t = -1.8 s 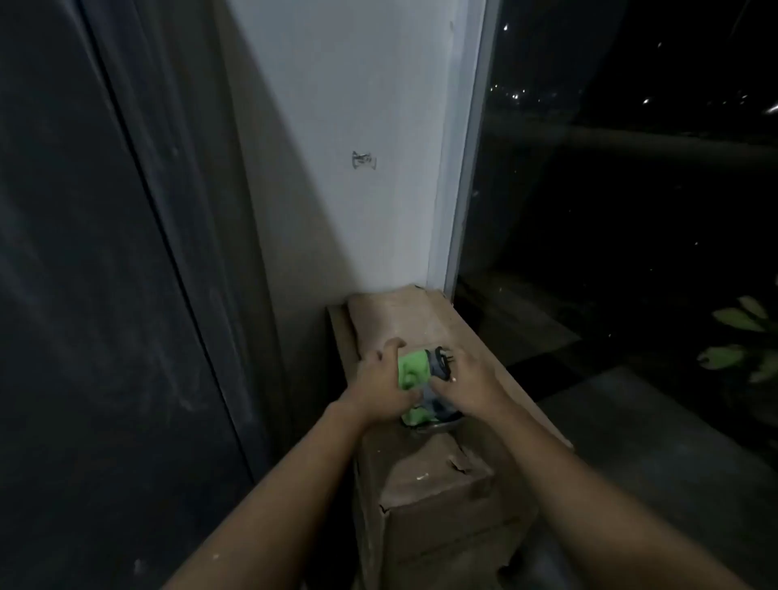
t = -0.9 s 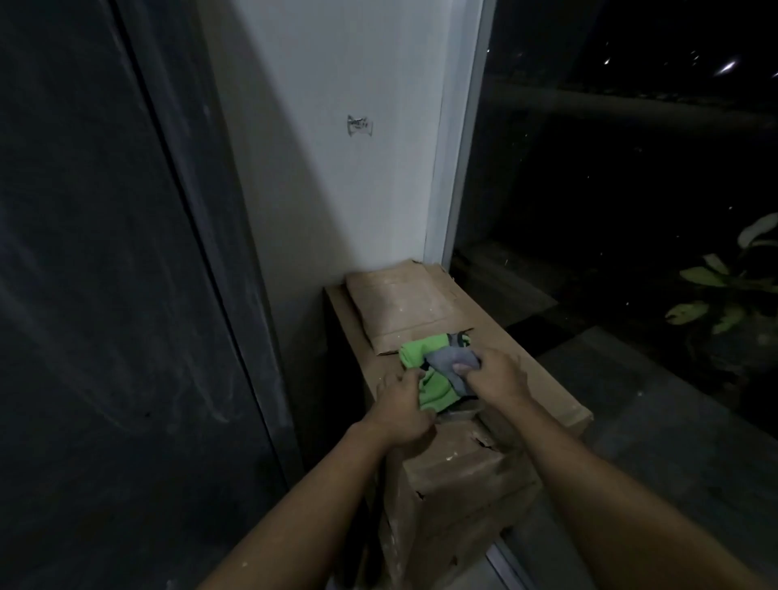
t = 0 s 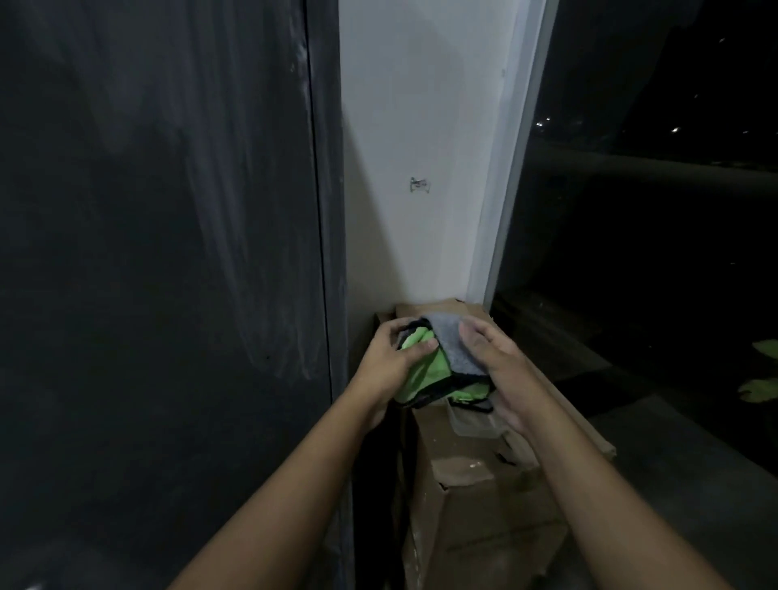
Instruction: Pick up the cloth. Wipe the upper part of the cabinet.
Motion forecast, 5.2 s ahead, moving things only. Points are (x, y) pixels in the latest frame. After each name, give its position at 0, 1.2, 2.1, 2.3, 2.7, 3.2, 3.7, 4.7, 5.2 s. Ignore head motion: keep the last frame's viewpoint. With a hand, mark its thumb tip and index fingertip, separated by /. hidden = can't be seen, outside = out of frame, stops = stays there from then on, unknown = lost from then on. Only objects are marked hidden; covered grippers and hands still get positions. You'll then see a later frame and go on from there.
green and grey cloth: (440, 360) (253, 474) outside outside hidden hidden hidden hidden hidden
left hand: (434, 345)/(420, 328) (273, 384)/(286, 331) outside outside unknown
right hand: (455, 329)/(451, 324) (245, 451)/(217, 385) outside outside unknown

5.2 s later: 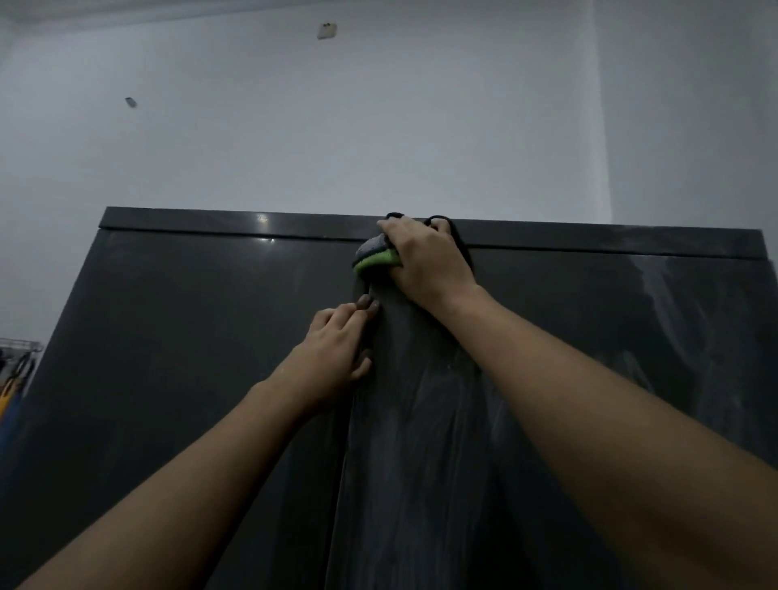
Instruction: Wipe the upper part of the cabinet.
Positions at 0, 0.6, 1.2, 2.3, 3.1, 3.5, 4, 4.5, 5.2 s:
green and grey cloth: (401, 248) (382, 258) (487, 262) (723, 265) (624, 262) (719, 326) (759, 327) (732, 335) (638, 344)
left hand: (375, 351)/(375, 293) (377, 354)/(373, 301) (373, 352)/(372, 296) (566, 285)/(555, 225) (560, 282)/(551, 228) (572, 295)/(595, 233) (649, 299)/(639, 241) (649, 304)/(649, 244) (535, 288)/(555, 242)
right hand: (389, 256)/(382, 218) (380, 267)/(353, 236) (489, 273)/(466, 246) (715, 270)/(715, 233) (638, 275)/(610, 236) (727, 345)/(700, 290) (751, 327)/(744, 280) (734, 338)/(722, 294) (634, 359)/(634, 299)

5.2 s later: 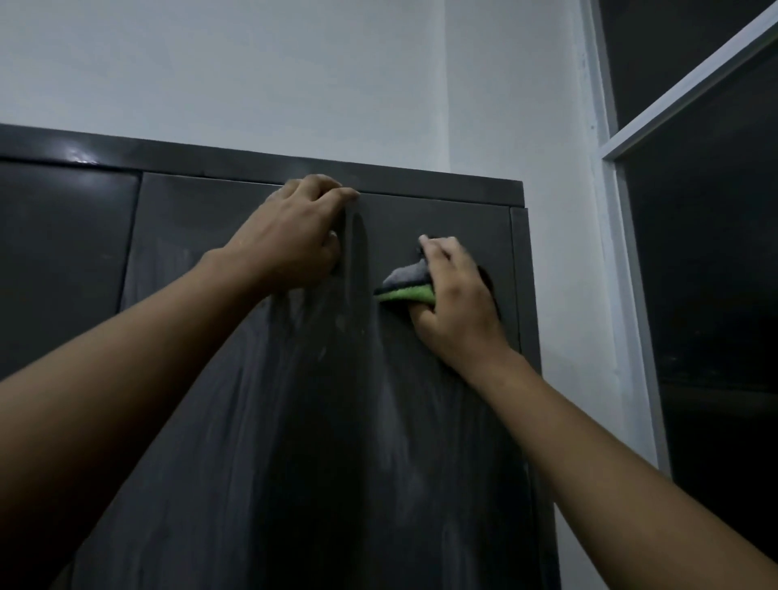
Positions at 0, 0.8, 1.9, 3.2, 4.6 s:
green and grey cloth: (423, 285) (283, 342) (324, 224) (160, 297) (120, 288)
left hand: (330, 232)/(352, 183) (190, 235)/(225, 185) (159, 263)/(188, 203) (87, 255)/(103, 241) outside/(18, 233)
right hand: (417, 299)/(423, 242) (275, 353)/(257, 303) (326, 228)/(325, 183) (151, 309)/(126, 278) (119, 286)/(102, 231)

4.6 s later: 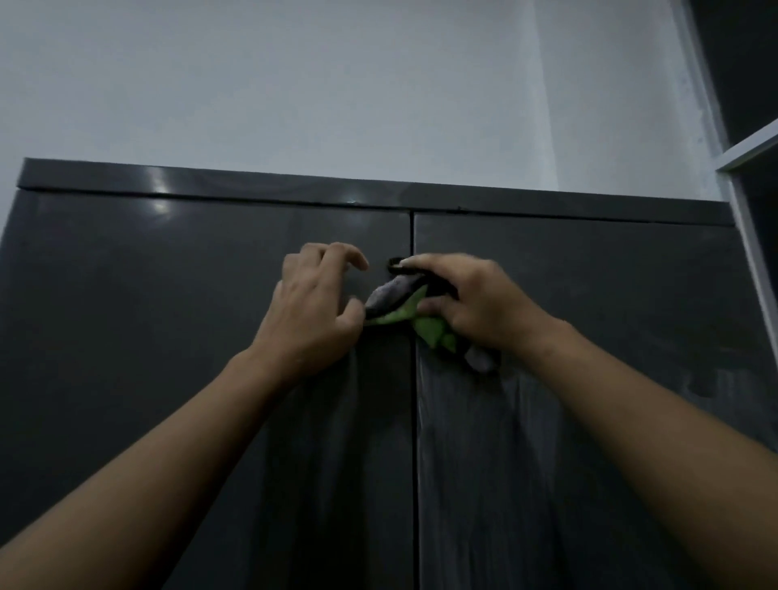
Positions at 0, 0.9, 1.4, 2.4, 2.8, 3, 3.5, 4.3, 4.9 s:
green and grey cloth: (421, 309) (391, 258) (406, 208) (298, 196) (171, 183) (185, 189) (91, 203) (39, 259) (38, 265)
left hand: (356, 300)/(365, 265) (407, 277)/(399, 238) (415, 212)/(410, 187) (312, 195)/(311, 179) (174, 194)/(172, 163) (196, 204)/(191, 174) (94, 208)/(100, 177) (28, 272)/(43, 231) (22, 269)/(39, 232)
right hand: (420, 308)/(404, 262) (455, 194)/(437, 187) (444, 194)/(428, 178) (366, 200)/(367, 179) (268, 222)/(286, 172) (262, 215)/(285, 175) (185, 229)/(186, 177) (166, 238)/(186, 178) (158, 240)/(183, 179)

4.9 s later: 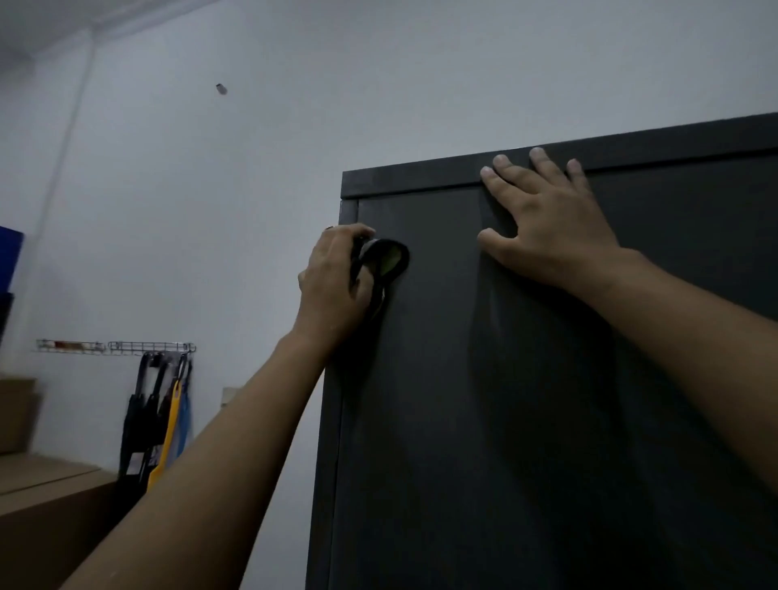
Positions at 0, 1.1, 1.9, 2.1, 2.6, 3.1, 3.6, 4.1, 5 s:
green and grey cloth: (371, 264) (423, 361) (444, 282) (468, 261) (364, 231) (417, 278) (444, 199) (355, 220) (362, 277)
left hand: (363, 268)/(369, 235) (424, 371)/(432, 337) (423, 256)/(387, 197) (361, 264)/(332, 199) (343, 289)/(348, 262) (342, 309)/(334, 264) (343, 311)/(330, 249) (330, 316)/(333, 256) (323, 352)/(340, 321)
right hand: (483, 229)/(487, 164) (485, 235)/(485, 169) (436, 313)/(427, 252) (471, 282)/(462, 243) (339, 242)/(342, 215) (411, 285)/(394, 279) (435, 200)/(424, 172) (339, 231)/(329, 234) (351, 291)/(341, 292)

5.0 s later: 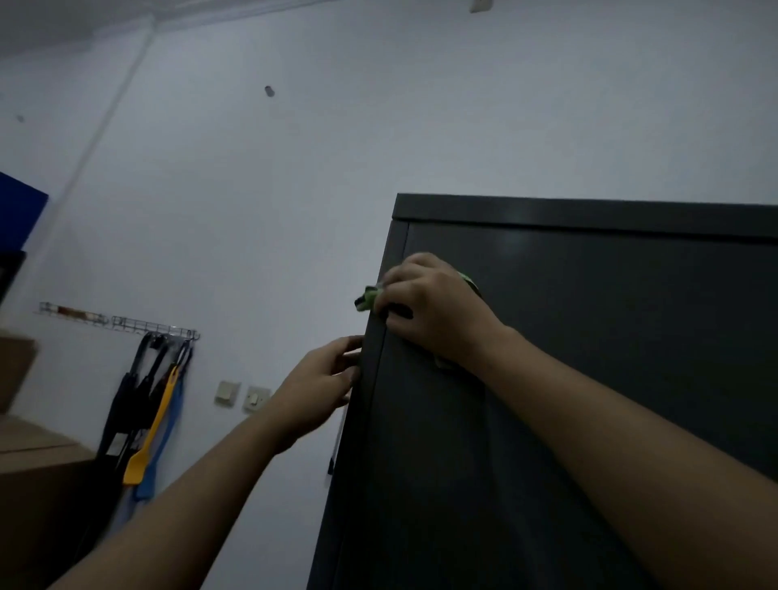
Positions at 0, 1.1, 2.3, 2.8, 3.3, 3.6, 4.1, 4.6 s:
green and grey cloth: (405, 302) (579, 422) outside outside outside outside outside outside
left hand: (352, 370)/(372, 341) (426, 374)/(418, 326) (551, 419)/(575, 363) outside outside outside outside outside
right hand: (392, 313)/(381, 313) (571, 436)/(552, 425) (776, 518)/(749, 501) outside outside outside outside outside

